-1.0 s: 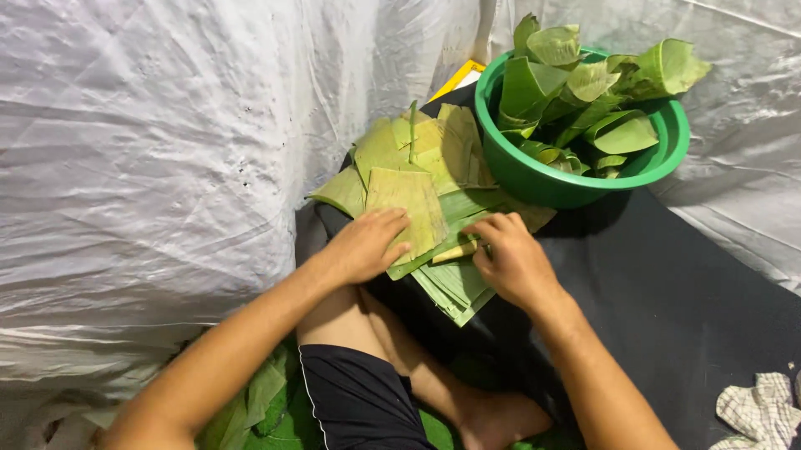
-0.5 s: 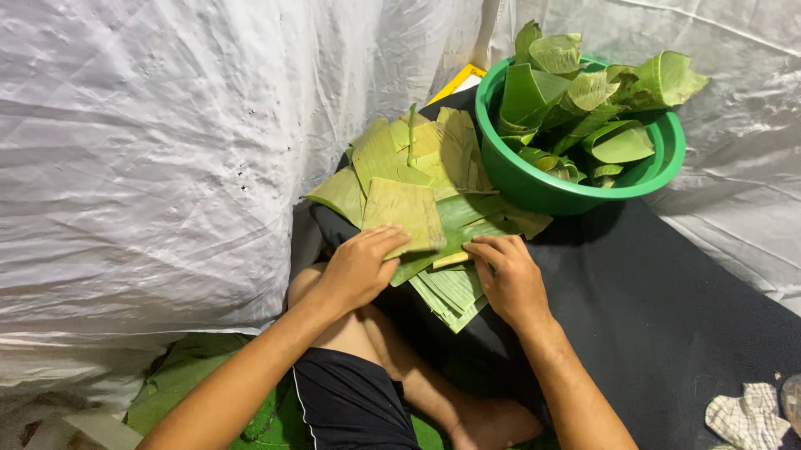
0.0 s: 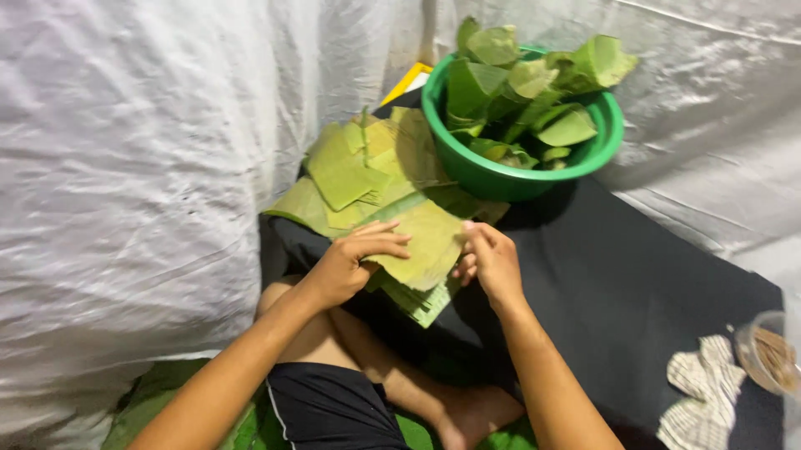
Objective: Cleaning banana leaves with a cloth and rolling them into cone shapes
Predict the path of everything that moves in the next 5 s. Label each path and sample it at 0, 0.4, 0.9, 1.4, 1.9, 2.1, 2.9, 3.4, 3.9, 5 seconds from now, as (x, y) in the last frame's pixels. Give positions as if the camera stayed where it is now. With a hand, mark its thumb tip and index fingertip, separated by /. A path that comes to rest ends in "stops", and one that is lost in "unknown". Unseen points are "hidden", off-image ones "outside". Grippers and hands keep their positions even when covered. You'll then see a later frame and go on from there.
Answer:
yellow-green square banana leaf piece: (418, 245) (499, 273) (594, 347) (591, 344) (595, 343) (593, 347) (589, 345) (595, 349) (604, 350) (600, 354)
white checkered cloth: (702, 395) (702, 395) (702, 395) (737, 387) (728, 365) (610, 308) (651, 328) (705, 352) (576, 303) (688, 361)
left hand: (374, 263)/(410, 252) (446, 276)/(472, 271) (555, 320)/(555, 324) (538, 323)/(555, 315) (546, 338)/(554, 306) (546, 341)/(551, 310) (550, 342)/(555, 311) (545, 344)/(549, 301) (542, 359)/(540, 312) (551, 361)/(551, 307)
right hand: (468, 229)/(458, 231) (544, 278)/(546, 276) (638, 388)/(641, 392) (671, 396)/(709, 387) (717, 398)/(720, 370) (609, 346)/(604, 314) (632, 376)/(634, 337) (697, 388)/(700, 358) (574, 346)/(565, 306) (684, 406)/(673, 368)

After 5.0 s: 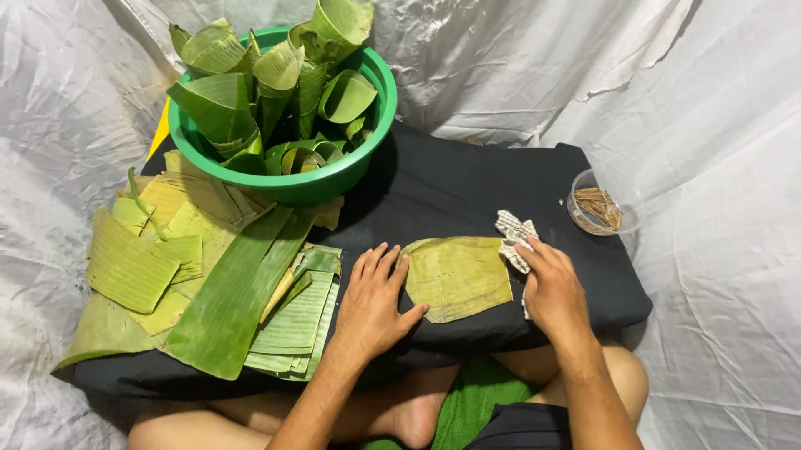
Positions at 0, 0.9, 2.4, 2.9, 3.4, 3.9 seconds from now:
white checkered cloth: (517, 244) (420, 275) (411, 287) (460, 280) (502, 275) (442, 281)
right hand: (535, 274)/(516, 249) (442, 313)/(424, 283) (432, 330)/(417, 294) (484, 322)/(469, 288) (525, 313)/(510, 282) (473, 317)/(453, 280)

